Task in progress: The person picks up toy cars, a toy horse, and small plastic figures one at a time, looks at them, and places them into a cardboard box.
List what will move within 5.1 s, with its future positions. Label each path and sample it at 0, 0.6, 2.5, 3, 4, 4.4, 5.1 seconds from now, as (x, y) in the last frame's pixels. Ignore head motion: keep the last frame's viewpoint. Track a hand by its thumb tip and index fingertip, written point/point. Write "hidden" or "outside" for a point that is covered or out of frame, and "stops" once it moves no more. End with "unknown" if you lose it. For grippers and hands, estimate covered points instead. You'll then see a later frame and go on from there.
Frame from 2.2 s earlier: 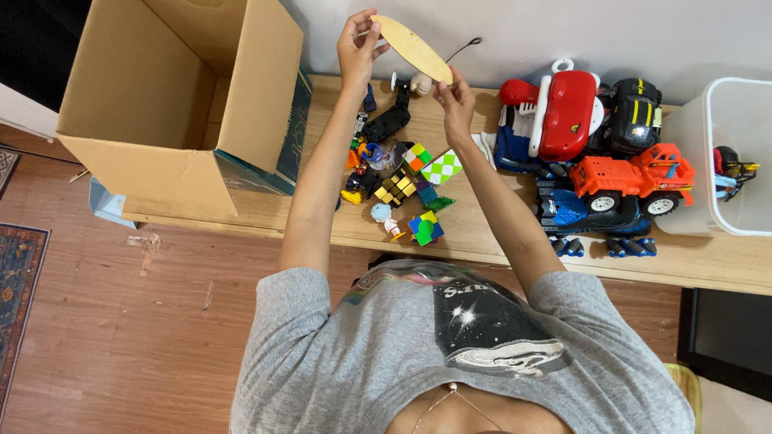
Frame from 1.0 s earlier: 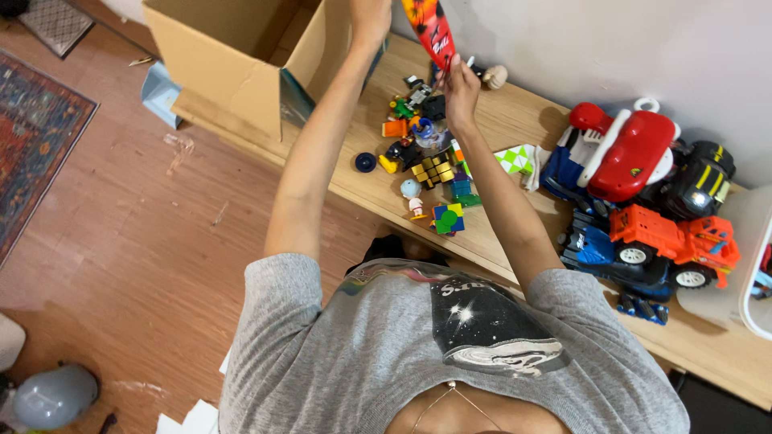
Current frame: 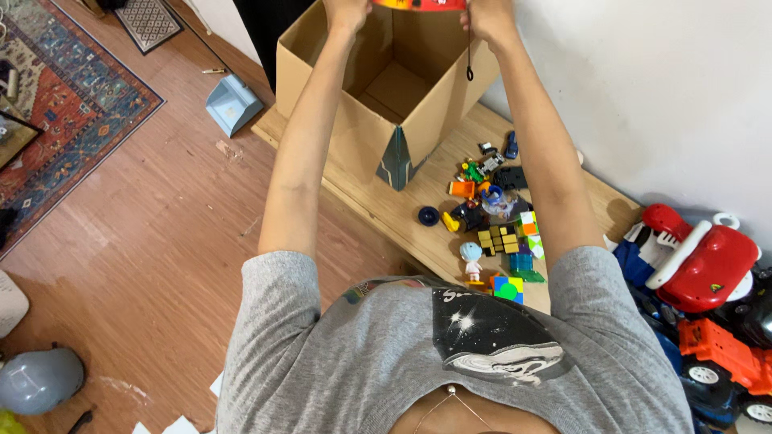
small orange-red toy surfboard: (420, 4) (401, 18) (447, 107) stops
small blue toy car: (511, 145) (511, 145) (511, 145) (511, 145) (561, 146) (619, 146) (663, 168)
left hand: outside (377, 36)/(359, 32) (558, 118)/(551, 104) (528, 143)/(530, 116) (553, 142)/(575, 115) (627, 163)/(648, 136) (684, 178)/(707, 156)
right hand: outside/(462, 4) (450, 31)/(457, 36) (559, 127)/(572, 114) (538, 156)/(551, 142) (587, 154)/(603, 130) (651, 161)/(676, 142) (698, 190)/(729, 175)

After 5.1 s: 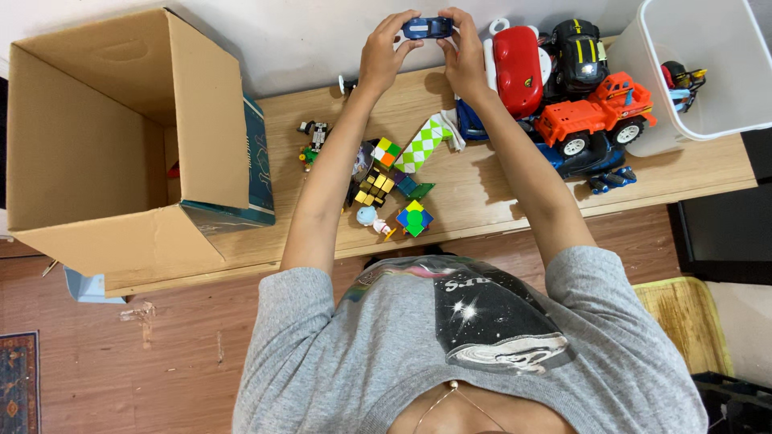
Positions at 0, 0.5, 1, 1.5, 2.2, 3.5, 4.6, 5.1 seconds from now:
small blue toy car: (428, 28) (408, 39) (399, 52) (395, 51) (391, 52) (424, 26) (645, 11) (708, 54)
left hand: (422, 42)/(417, 12) (400, 34)/(396, 24) (381, 38)/(383, 59) (377, 43)/(385, 46) (376, 51)/(372, 30) (412, 7)/outside (623, 5)/outside (700, 42)/(708, 30)
right hand: (441, 40)/(444, 13) (419, 47)/(419, 31) (420, 38)/(409, 46) (416, 44)/(406, 39) (404, 67)/(407, 43) (425, 56)/(431, 35) (659, 23)/(668, 7) (729, 64)/(728, 59)

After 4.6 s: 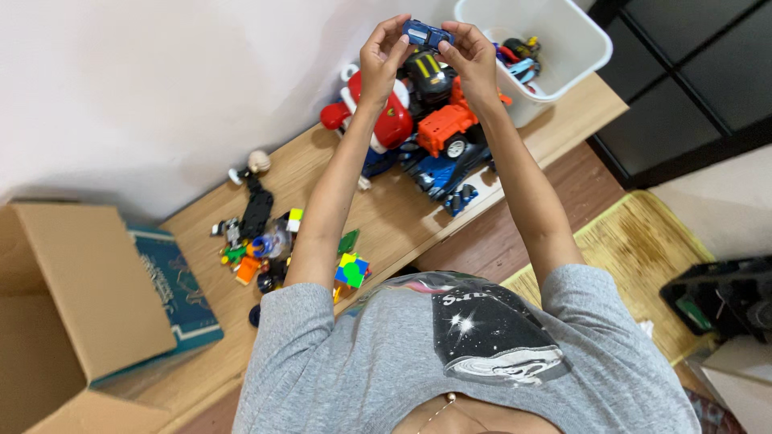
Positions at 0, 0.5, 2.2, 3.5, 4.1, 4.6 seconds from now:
small blue toy car: (427, 35) (520, 31) hidden hidden hidden hidden
black toy sports car: (256, 213) (256, 213) (256, 213) (256, 213) (229, 196) (210, 180)
left hand: (405, 38)/(405, 16) (507, 25)/(509, 11) (273, 124)/(246, 106) (247, 206)/(218, 188) (227, 199)/(227, 199) (201, 197)/(216, 191)
right hand: (441, 43)/(443, 26) (538, 35)/(538, 29) (293, 107)/(295, 77) (253, 194)/(223, 182) (247, 190)/(230, 184) (209, 161)/(206, 152)

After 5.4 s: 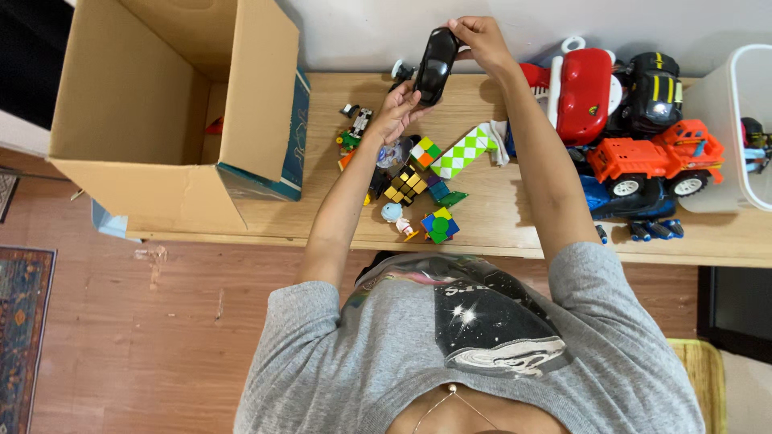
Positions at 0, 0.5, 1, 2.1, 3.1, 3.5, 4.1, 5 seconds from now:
black toy sports car: (435, 65) (474, 50) (524, 20) (523, 16) (535, 9) (530, 15) (523, 31) (527, 21)
left hand: (418, 93)/(424, 84) (442, 73)/(450, 70) (477, 41)/(483, 34) (473, 30)/(479, 21) (503, 66)/(504, 38) (497, 67)/(499, 41) (494, 65)/(485, 16) (490, 58)/(488, 7)
right hand: (452, 25)/(443, 33) (495, 38)/(489, 34) (546, 39)/(541, 36) (540, 41)/(540, 34) (514, 44)/(522, 28) (514, 47)/(519, 34) (535, 37)/(534, 31) (516, 60)/(541, 21)

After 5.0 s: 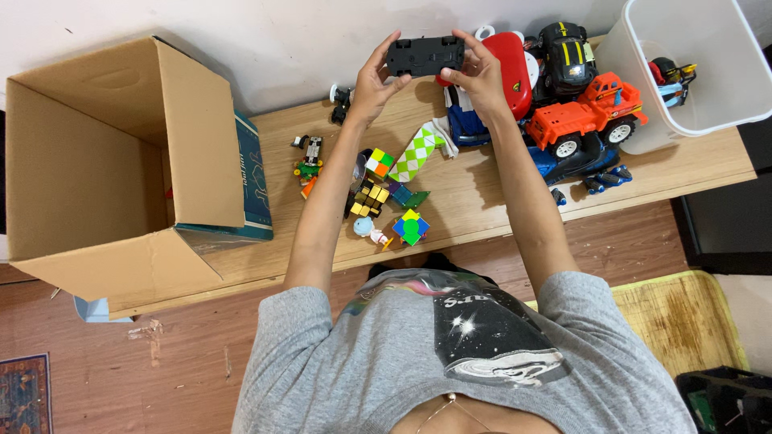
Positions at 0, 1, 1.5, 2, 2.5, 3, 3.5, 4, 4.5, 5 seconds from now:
black toy sports car: (425, 55) (419, 54) (414, 56) (409, 59) (421, 56) (419, 54) (442, 51) (536, 48) (652, 64) (685, 86)
left hand: (414, 80)/(397, 32) (397, 67)/(396, 40) (402, 66)/(393, 38) (404, 78)/(391, 37) (395, 65)/(389, 38) (391, 62)/(390, 49) (413, 57)/(414, 44) (506, 46)/(509, 34) (623, 52)/(626, 42) (668, 66)/(665, 56)
right hand: (440, 74)/(453, 31) (450, 53)/(449, 42) (441, 59)/(447, 31) (439, 63)/(440, 40) (443, 65)/(450, 36) (440, 65)/(450, 31) (463, 62)/(474, 31) (555, 65)/(575, 33) (675, 80)/(695, 59) (714, 108)/(712, 94)

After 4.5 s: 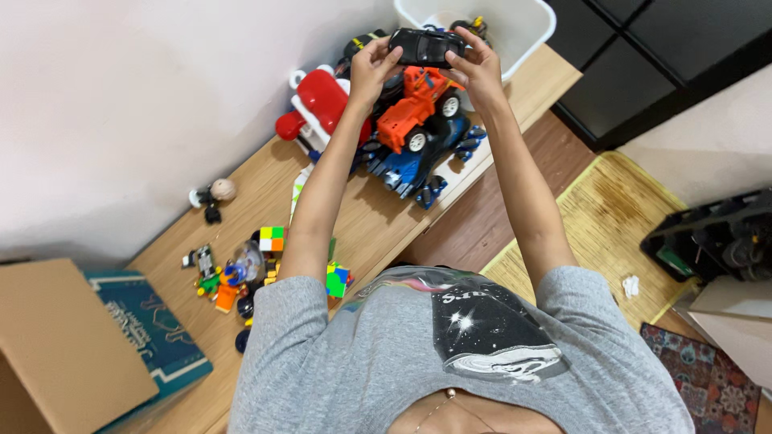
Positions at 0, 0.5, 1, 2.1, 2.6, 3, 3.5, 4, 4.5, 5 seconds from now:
black toy sports car: (427, 48) (477, 40) (472, 47) hidden hidden hidden hidden hidden hidden hidden
small black toy racer with yellow markings: (212, 213) (212, 213) (212, 213) (212, 213) (212, 213) (212, 213) (198, 210) (183, 206) (166, 201) (154, 204)
left hand: (398, 50)/(398, 38) (455, 30)/(450, 22) (461, 35)/(456, 17) (255, 136)/(234, 119) (172, 212)/(141, 206) (156, 235)/(126, 233) (172, 232)/(145, 228) (184, 230)/(169, 223) (173, 220)/(134, 208) (157, 226)/(124, 214)
right hand: (450, 54)/(457, 28) (507, 50)/(500, 37) (504, 35)/(494, 42) (277, 120)/(276, 82) (206, 183)/(192, 149) (197, 203)/(167, 173) (204, 206)/(170, 205) (204, 203)/(181, 205) (171, 201)/(153, 187) (162, 206)/(145, 187)

